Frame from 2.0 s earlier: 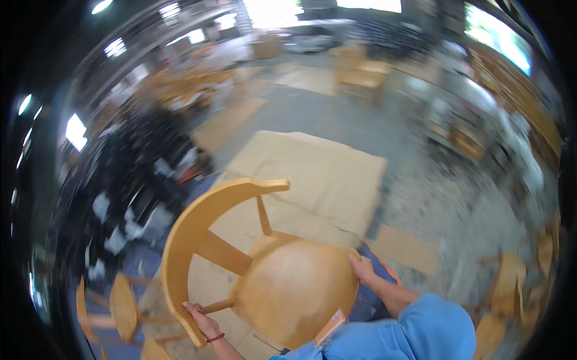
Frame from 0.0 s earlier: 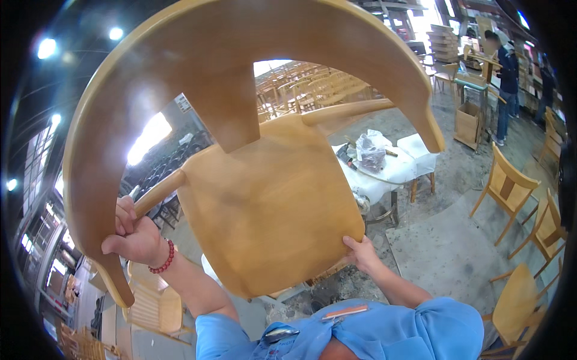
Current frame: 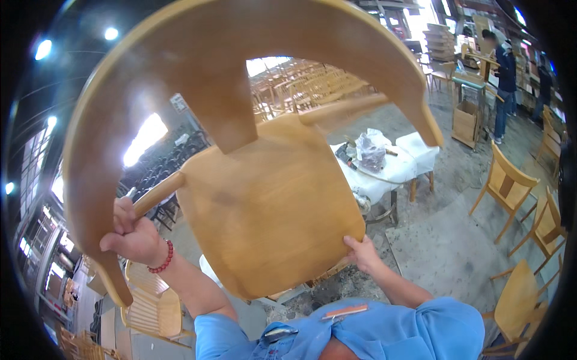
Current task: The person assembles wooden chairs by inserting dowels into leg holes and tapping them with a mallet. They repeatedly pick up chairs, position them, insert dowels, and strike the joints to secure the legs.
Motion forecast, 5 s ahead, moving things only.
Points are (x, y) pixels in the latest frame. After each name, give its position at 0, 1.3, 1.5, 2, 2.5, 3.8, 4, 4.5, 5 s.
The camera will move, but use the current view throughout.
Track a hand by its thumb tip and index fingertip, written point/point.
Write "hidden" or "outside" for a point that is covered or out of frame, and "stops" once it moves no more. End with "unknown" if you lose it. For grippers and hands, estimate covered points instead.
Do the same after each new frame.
wooden chair with curved backrest: (266, 193) (247, 165) (246, 160) (246, 156) (245, 157) (241, 174) (244, 170) (241, 174) (256, 171)
left hand: (102, 259)/(116, 236) (197, 183)/(201, 182) (198, 178)/(203, 179) (199, 183)/(202, 184) (198, 183)/(203, 184) (195, 187)/(197, 189) (200, 179)/(203, 179) (197, 196)/(200, 194) (257, 237)/(249, 230)
right hand: (347, 237)/(347, 230) (280, 131)/(278, 133) (274, 129)/(274, 132) (278, 129)/(279, 133) (280, 129)/(279, 133) (261, 115)/(268, 120) (254, 116)/(260, 116) (250, 117)/(258, 120) (176, 59)/(186, 59)

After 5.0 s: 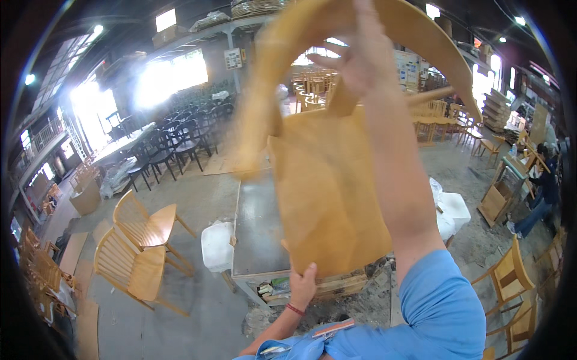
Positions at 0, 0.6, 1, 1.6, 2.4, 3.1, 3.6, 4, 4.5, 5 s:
wooden chair with curved backrest: (332, 184) (429, 234) (465, 245) (487, 192) (464, 186) (458, 194) (455, 195) (455, 195) (455, 195) (454, 191)
small translucent glue bottle: hidden hidden hidden hidden hidden (435, 219) (428, 224) (417, 232) (486, 167) (478, 167)
left hand: (312, 263)/(300, 249) (282, 162)/(291, 162) (430, 113)/(428, 121) (499, 97)/(495, 96) (465, 194)/(465, 190) (462, 198)/(460, 195) (415, 241)/(408, 242) (406, 254)/(398, 256) (470, 194)/(466, 192) (466, 195)/(462, 193)

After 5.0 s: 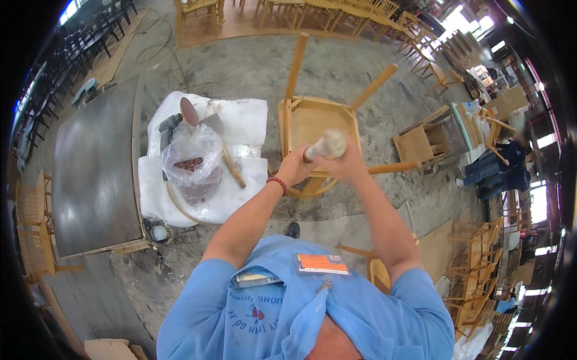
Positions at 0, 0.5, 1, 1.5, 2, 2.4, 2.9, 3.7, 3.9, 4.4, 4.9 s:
wooden chair with curved backrest: (320, 130) (323, 133) (329, 139) (328, 139) (329, 137) (329, 134) (327, 134) (322, 135) (321, 137) (325, 140) (325, 140)
small translucent glue bottle: (326, 146) (333, 142) (437, 162) (440, 158) (435, 101) (417, 58) (412, 57) (314, 16) (311, 16) (246, 139) (147, 236)
left hand: (319, 162)/(314, 153) (318, 164)/(314, 155) (311, 159)/(306, 158) (311, 161)/(306, 158) (308, 168)/(304, 164) (304, 174)/(299, 168) (306, 174)/(301, 169) (311, 172)/(304, 167) (309, 171)/(303, 163) (235, 145)/(248, 142) (163, 245)/(156, 244)
right hand: (323, 150)/(330, 132) (325, 152)/(330, 138) (421, 166)/(429, 165) (425, 162)/(429, 164) (418, 106)/(422, 107) (402, 65)/(405, 64) (399, 65)/(403, 64) (297, 31)/(299, 28) (302, 31)/(305, 27) (247, 124)/(228, 122) (255, 155)/(255, 156)

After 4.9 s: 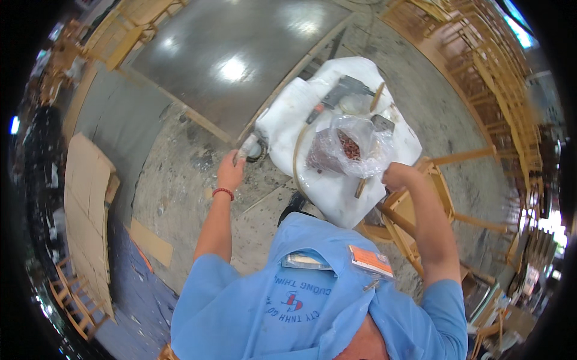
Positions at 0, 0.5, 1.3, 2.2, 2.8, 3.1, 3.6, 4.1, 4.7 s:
mallet with wooden handle: (374, 148) (383, 147) (395, 203) (459, 280) (443, 333) (444, 331) (438, 334) (440, 328) outside
left hand: (243, 160)/(236, 152) (288, 140)/(285, 129) (332, 130)/(335, 124) (417, 273)/(421, 271) (421, 318)/(420, 319) (420, 320)/(422, 318) (447, 293)/(446, 293) (444, 292)/(442, 294) (444, 280)/(442, 281)
right hand: (384, 183)/(381, 181) (359, 173)/(358, 174) (357, 230)/(360, 222) (424, 293)/(433, 286) (421, 325)/(420, 322) (423, 321)/(420, 319) (408, 334)/(416, 328) (410, 335)/(417, 328) outside

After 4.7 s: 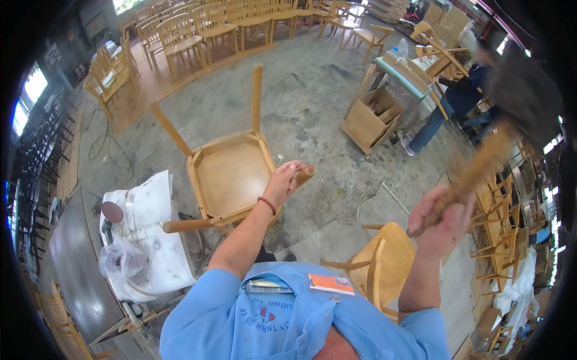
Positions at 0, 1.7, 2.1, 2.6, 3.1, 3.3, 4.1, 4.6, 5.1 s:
mallet with wooden handle: (496, 139) (292, 70) (293, 74) (279, 62) (277, 65) (308, 98) (229, 81) (183, 82) (175, 86)
left hand: (294, 165)/(300, 166) (257, 67)/(261, 68) (268, 67)/(274, 69) (268, 67)/(274, 69) (243, 111)/(250, 114) (244, 146)/(245, 149) (237, 130)/(240, 123) (173, 107)/(175, 106) (160, 99)/(166, 97)
right hand: (431, 204)/(424, 172) (289, 92)/(293, 100) (294, 97)/(298, 103) (290, 77)/(295, 75) (293, 76)/(299, 71) (316, 126)/(319, 123) (238, 119)/(243, 116) (188, 103)/(194, 106) (188, 104)/(193, 108)

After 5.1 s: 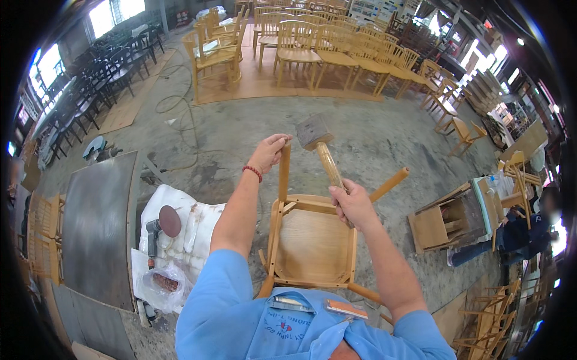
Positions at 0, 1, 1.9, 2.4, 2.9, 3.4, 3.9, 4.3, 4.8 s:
mallet with wooden handle: (323, 151) (331, 195) (305, 355) (244, 353) outside (294, 358) (281, 356) hidden (292, 342)
left hand: (285, 138)/(292, 138) (268, 154)/(276, 157) (280, 325)/(287, 322) (271, 336)/(280, 331) (271, 339)/(274, 332) (259, 293)/(267, 287) (261, 290)/(266, 283) (267, 297)/(264, 282) (220, 291)/(220, 283)
right hand: (332, 187)/(333, 191) (352, 223)/(349, 215) (315, 339)/(315, 328) (281, 345)/(285, 331) (277, 343)/(280, 333) (303, 348)/(305, 344) (313, 354)/(319, 337) outside (319, 353)/(318, 336)

